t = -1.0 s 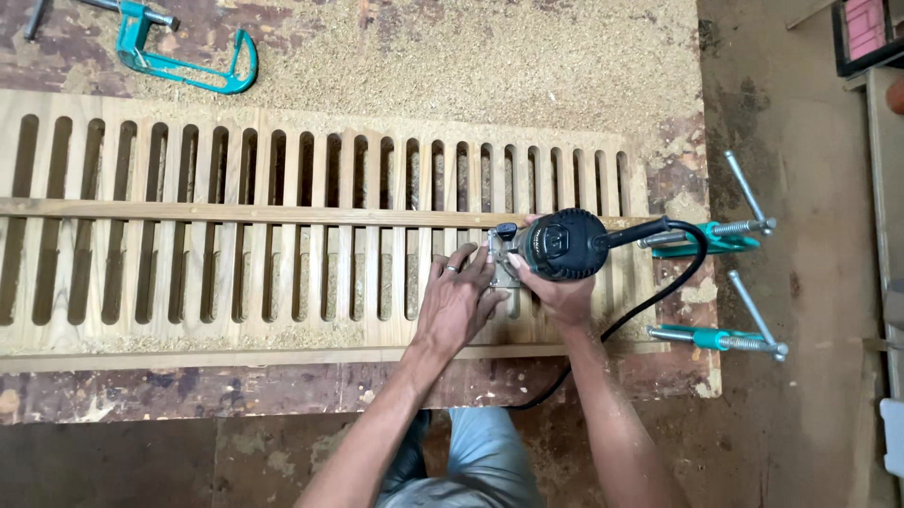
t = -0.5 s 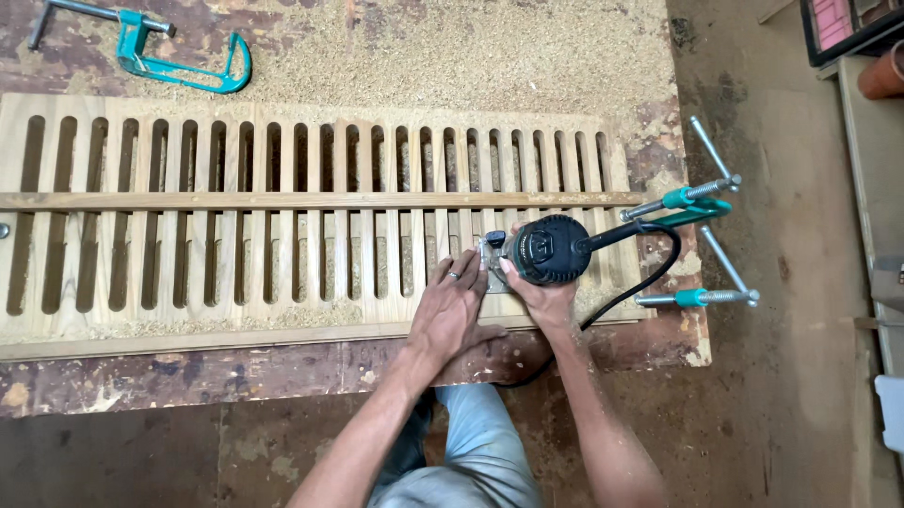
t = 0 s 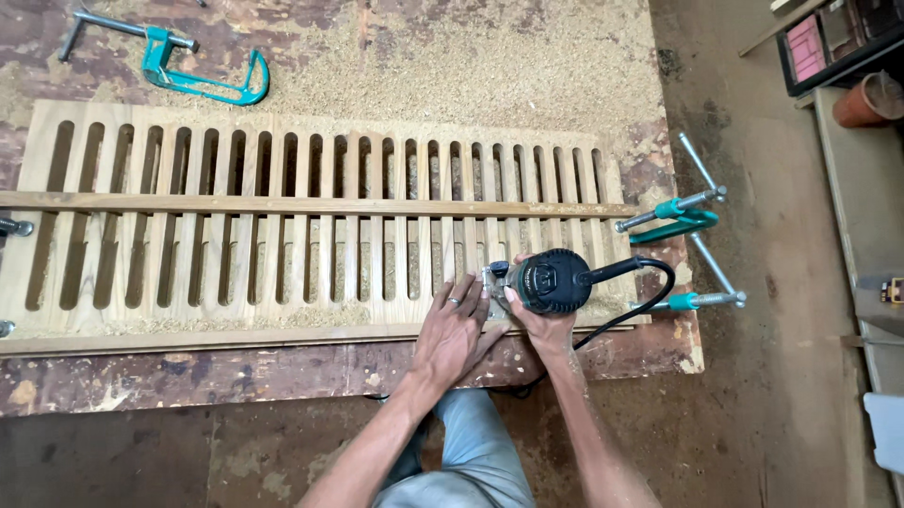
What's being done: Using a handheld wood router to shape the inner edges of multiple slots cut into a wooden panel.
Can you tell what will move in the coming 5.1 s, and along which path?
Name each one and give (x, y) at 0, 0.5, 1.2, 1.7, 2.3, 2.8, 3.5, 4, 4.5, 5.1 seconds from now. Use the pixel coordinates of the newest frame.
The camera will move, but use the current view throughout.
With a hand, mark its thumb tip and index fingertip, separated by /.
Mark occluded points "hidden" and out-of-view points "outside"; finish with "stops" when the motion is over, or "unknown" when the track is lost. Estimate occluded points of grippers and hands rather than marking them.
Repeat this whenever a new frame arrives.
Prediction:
black and teal corded wood router: (541, 282) (534, 250) (532, 227) (532, 261) (537, 248) (532, 219) (524, 198) (547, 209) (561, 238) (563, 242)
left hand: (505, 330)/(486, 298) (484, 304)/(482, 270) (492, 275)/(489, 258) (491, 303)/(490, 282) (500, 303)/(489, 283) (497, 300)/(485, 286) (509, 281)/(499, 279) (523, 295)/(510, 296) (528, 305)/(509, 283) (520, 299)/(508, 274)
right hand: (501, 286)/(517, 270) (490, 256)/(524, 233) (495, 243)/(512, 222) (501, 276)/(508, 256) (501, 258)/(512, 247) (497, 221)/(509, 212) (493, 197)/(503, 187) (518, 203)/(529, 195) (526, 247)/(535, 233) (526, 254)/(541, 233)

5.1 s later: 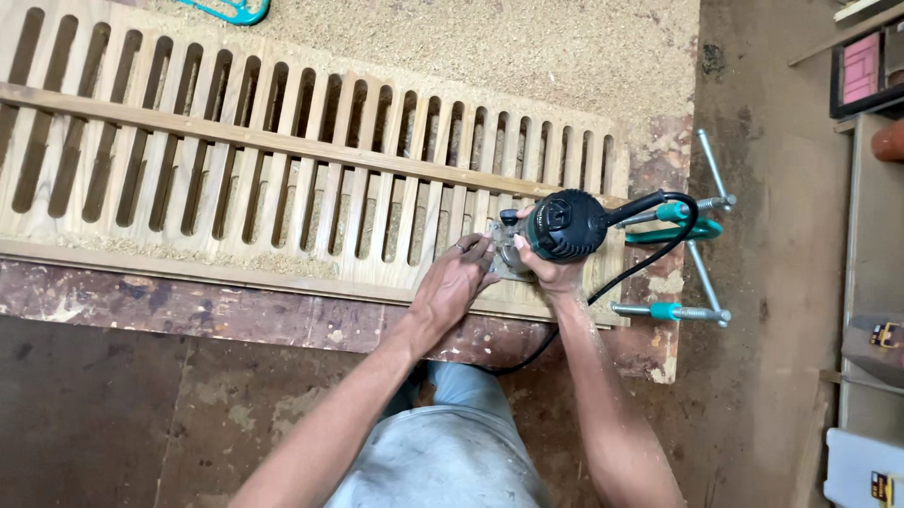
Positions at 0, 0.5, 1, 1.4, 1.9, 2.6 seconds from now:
right hand: (511, 237)/(530, 217) (509, 233)/(524, 215) (510, 231)/(523, 215) (511, 238)/(523, 218) (505, 235)/(523, 213) (496, 213)/(542, 199)

